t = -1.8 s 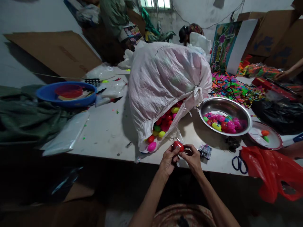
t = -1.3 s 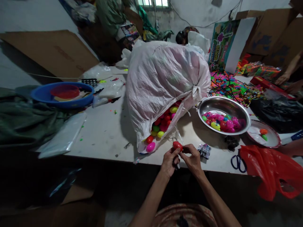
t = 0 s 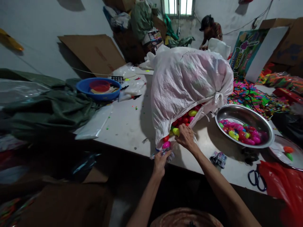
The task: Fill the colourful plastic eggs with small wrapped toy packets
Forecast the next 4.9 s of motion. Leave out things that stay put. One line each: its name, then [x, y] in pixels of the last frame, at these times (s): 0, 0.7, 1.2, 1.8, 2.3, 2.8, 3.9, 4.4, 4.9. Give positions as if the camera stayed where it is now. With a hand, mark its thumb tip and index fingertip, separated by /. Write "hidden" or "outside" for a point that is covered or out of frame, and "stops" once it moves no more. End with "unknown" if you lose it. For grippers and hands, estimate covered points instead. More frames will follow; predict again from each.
yellow plastic egg: [176, 132] [196, 146] [191, 145] [194, 151] [194, 150] [196, 148] [255, 135] stops
pink plastic egg: [166, 146] [166, 146] [166, 146] [166, 146] [166, 146] [166, 146] [166, 146] [167, 145] [184, 145]
bunch of printed wrapper packets: [167, 153] [183, 153] [180, 155] [184, 154] [190, 161] [193, 160] [162, 156] [158, 154] [174, 149]
left hand: [172, 151]/[170, 149] [188, 149]/[186, 150] [187, 151]/[184, 151] [186, 146]/[186, 152] [193, 148]/[191, 144] [199, 150]/[197, 152] [165, 153]/[164, 151] [163, 152]/[162, 151] [180, 149]/[178, 144]
right hand: [179, 137]/[178, 131] [197, 148]/[199, 148] [192, 150]/[195, 148] [195, 155]/[195, 148] [199, 154]/[198, 149] [196, 155]/[197, 146] [170, 138]/[168, 137] [169, 147]/[166, 142] [187, 145]/[188, 143]

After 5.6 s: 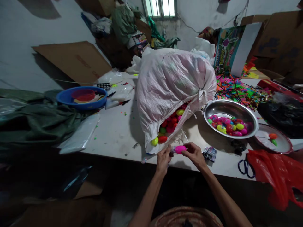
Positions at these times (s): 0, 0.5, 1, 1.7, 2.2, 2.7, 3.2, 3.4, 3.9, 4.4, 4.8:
pink plastic egg: [180, 149] [183, 148] [186, 147] [190, 148] [227, 126] [236, 128] stops
red plastic egg: [162, 139] [162, 139] [162, 139] [162, 139] [162, 139] [159, 140] [173, 151] [181, 146] [185, 148] stops
bunch of printed wrapper packets: [170, 153] [177, 162] [182, 163] [186, 163] [174, 160] [156, 157] [166, 156] [171, 154] [174, 154] [177, 161] [181, 163]
left hand: [171, 145]/[172, 154] [180, 148]/[179, 144] [188, 149]/[186, 147] [189, 145]/[190, 149] [175, 152]/[175, 149] [160, 153]/[159, 154] [173, 156]/[172, 155] [177, 152]/[176, 152] [175, 147]/[175, 155] [181, 147]/[181, 148] [186, 150]/[186, 149]
right hand: [182, 151]/[183, 147] [185, 152]/[186, 149] [187, 153]/[191, 147] [191, 153]/[193, 145] [222, 130]/[228, 124] [160, 140]/[158, 139] [175, 150]/[176, 148] [183, 144]/[183, 143] [186, 149]/[189, 146] [186, 154]/[189, 150] [186, 154]/[188, 147]

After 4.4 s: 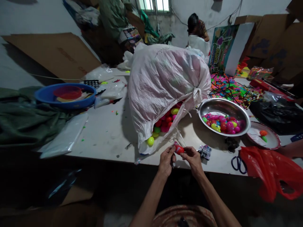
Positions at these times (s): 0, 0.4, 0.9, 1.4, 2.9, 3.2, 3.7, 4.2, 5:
red plastic egg: [179, 149] [181, 148] [207, 130] [224, 127] stops
yellow plastic egg: [150, 141] [150, 141] [150, 141] [149, 144] [179, 145] [177, 149] [180, 149] [188, 143] [220, 121]
bunch of printed wrapper packets: [172, 161] [176, 163] [176, 157] [152, 158] [168, 152] [168, 153] [174, 158] [178, 159] [146, 160]
left hand: [175, 147]/[176, 148] [181, 149]/[181, 148] [179, 148]/[180, 146] [157, 156]/[155, 156] [168, 147]/[167, 154] [169, 147]/[169, 154] [180, 147]/[178, 149] [184, 148]/[183, 148] [151, 157]/[151, 156]
right hand: [181, 154]/[184, 150] [181, 153]/[183, 146] [207, 133]/[209, 126] [152, 142]/[152, 139] [178, 147]/[181, 142] [177, 151]/[180, 145] [182, 153]/[184, 150] [190, 145]/[191, 138] [154, 142]/[151, 140]

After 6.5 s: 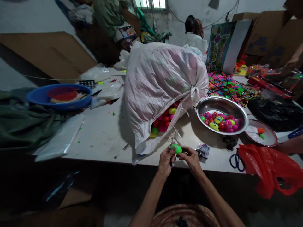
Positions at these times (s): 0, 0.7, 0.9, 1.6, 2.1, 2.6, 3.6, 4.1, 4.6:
green plastic egg: [176, 149] [184, 146] [188, 147] [206, 122] [201, 112] stops
green plastic egg: hidden [155, 130] [155, 130] [155, 130] [154, 129] [168, 147] [173, 151] [177, 148] [191, 134]
bunch of printed wrapper packets: [172, 161] [179, 160] [182, 161] [170, 157] [150, 158] [160, 154] [164, 156] [171, 161] [170, 158]
left hand: [176, 148]/[175, 145] [187, 148]/[186, 148] [191, 149]/[190, 150] [174, 147]/[174, 147] [154, 155]/[153, 155] [162, 153]/[161, 152] [168, 150]/[171, 153] [177, 150]/[177, 147] [174, 148]/[175, 147]
right hand: [179, 154]/[180, 149] [185, 153]/[185, 142] [189, 153]/[189, 137] [202, 127]/[204, 115] [152, 134]/[148, 131] [167, 150]/[165, 146] [176, 155]/[175, 149] [178, 155]/[181, 144] [193, 138]/[192, 130]

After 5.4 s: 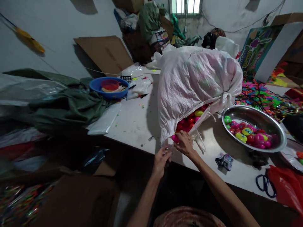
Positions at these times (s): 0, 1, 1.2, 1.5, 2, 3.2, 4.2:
pink plastic egg: [175, 138] [200, 153] [199, 154] [197, 152] [200, 150] [207, 149] hidden
bunch of printed wrapper packets: [167, 153] [187, 151] hidden hidden hidden hidden hidden
left hand: [172, 152]/[169, 145] [186, 147]/[186, 154] [189, 148]/[188, 156] [193, 148]/[192, 145] [199, 152]/[198, 147] [203, 150]/[204, 150] [211, 155]/[211, 156]
right hand: [176, 143]/[176, 136] [199, 155]/[199, 150] [198, 155]/[197, 152] [198, 158]/[197, 147] [200, 156]/[201, 148] [204, 155]/[205, 147] [221, 146]/[220, 143]

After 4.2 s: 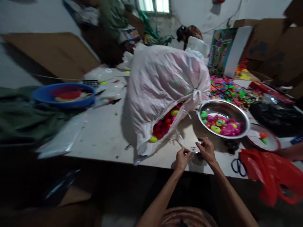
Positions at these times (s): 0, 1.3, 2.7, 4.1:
yellow plastic egg: [153, 139] [169, 145] [174, 145] hidden
printed wrapper packets: [194, 150] [160, 155] [171, 157] [175, 157]
left hand: [190, 152]/[190, 153] [157, 149]/[159, 153] [176, 149]/[176, 144] [176, 155]/[177, 155]
right hand: [197, 142]/[196, 139] [168, 147]/[172, 139] [178, 151]/[180, 143] [163, 136]/[161, 134]

